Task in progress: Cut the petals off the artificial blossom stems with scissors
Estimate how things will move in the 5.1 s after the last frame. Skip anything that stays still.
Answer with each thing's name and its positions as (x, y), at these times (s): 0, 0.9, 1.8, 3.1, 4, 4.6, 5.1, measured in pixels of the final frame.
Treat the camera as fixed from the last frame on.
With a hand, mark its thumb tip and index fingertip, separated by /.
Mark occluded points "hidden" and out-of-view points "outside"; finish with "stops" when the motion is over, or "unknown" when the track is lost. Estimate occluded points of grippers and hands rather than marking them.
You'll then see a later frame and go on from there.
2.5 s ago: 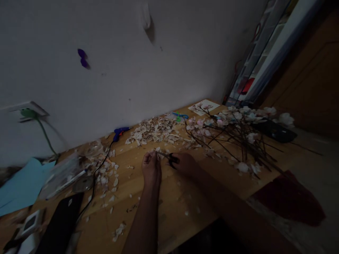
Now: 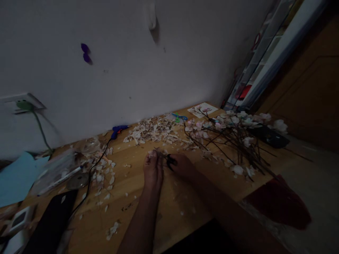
black-handled scissors: (168, 159) (168, 159) (168, 159) (168, 158) (168, 159) (168, 159) (172, 153)
right hand: (168, 164)/(169, 164) (165, 165)/(169, 164) (165, 165)/(169, 164) (166, 165)/(169, 164) (166, 165)/(169, 164) (166, 165)/(169, 164) (174, 159)/(170, 156)

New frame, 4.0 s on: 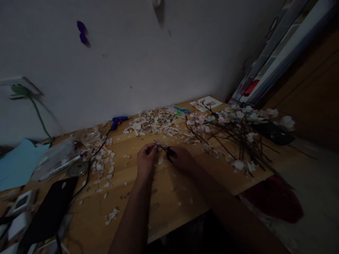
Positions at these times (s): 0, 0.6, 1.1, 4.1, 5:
black-handled scissors: (167, 151) (168, 151) (172, 145) hidden hidden
left hand: (158, 146)/(156, 145) (157, 146)/(155, 142) (153, 145)/(147, 142) (146, 116)/(142, 119) (148, 130)/(145, 123)
right hand: (165, 157)/(168, 156) (165, 157)/(168, 156) (173, 151)/(169, 149) unknown

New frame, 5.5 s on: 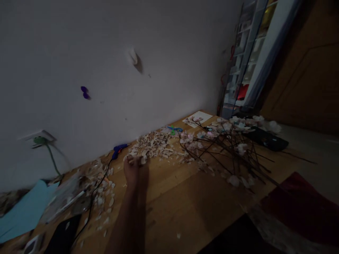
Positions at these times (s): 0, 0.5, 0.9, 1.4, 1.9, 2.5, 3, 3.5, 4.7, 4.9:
black-handled scissors: hidden (170, 180) (163, 164) (166, 166) (165, 164) (165, 163) (167, 160) (163, 165) (167, 160) (165, 163)
whitish blossom petal piece: (135, 155) (154, 172) (153, 170) (155, 170) (156, 169) (159, 167) (158, 166) (158, 169) (155, 169) (151, 170)
left hand: (141, 159)/(140, 159) (151, 168)/(151, 168) (151, 168)/(152, 169) (156, 169)/(156, 168) (156, 172)/(156, 172) (160, 171)/(161, 164) (158, 168)/(151, 161) (156, 169)/(156, 166) (154, 167)/(154, 167) (150, 167)/(150, 167)

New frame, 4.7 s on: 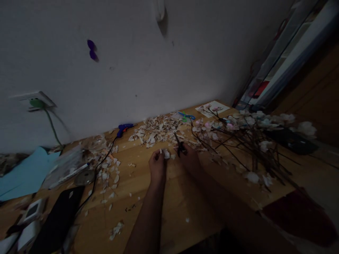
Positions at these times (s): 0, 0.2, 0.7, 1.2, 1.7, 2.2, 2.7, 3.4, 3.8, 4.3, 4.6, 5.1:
black-handled scissors: (180, 146) (177, 148) (171, 155) (170, 155) (170, 157) (171, 157) (170, 157) (171, 157) (170, 158) (171, 158) (171, 156) (172, 155)
whitish blossom petal piece: (165, 153) (161, 153) (153, 151) (155, 153) (157, 152) stops
left hand: (164, 151)/(163, 151) (161, 150)/(159, 150) (152, 151)/(152, 152) (153, 151)/(155, 152) (156, 151)/(153, 150) (156, 151)/(155, 150) (154, 152)/(152, 151) (156, 152)/(154, 154) (155, 153)/(151, 153) (155, 152)/(153, 151) stops
right hand: (176, 149)/(175, 147) (175, 152)/(175, 149) (170, 160)/(173, 157) (170, 161)/(173, 158) (169, 163)/(172, 161) (171, 161)/(172, 160) (170, 162)/(172, 161) (171, 161)/(172, 160) (169, 164)/(171, 161) (171, 163)/(172, 161) (171, 161)/(172, 158) (173, 160)/(172, 156)

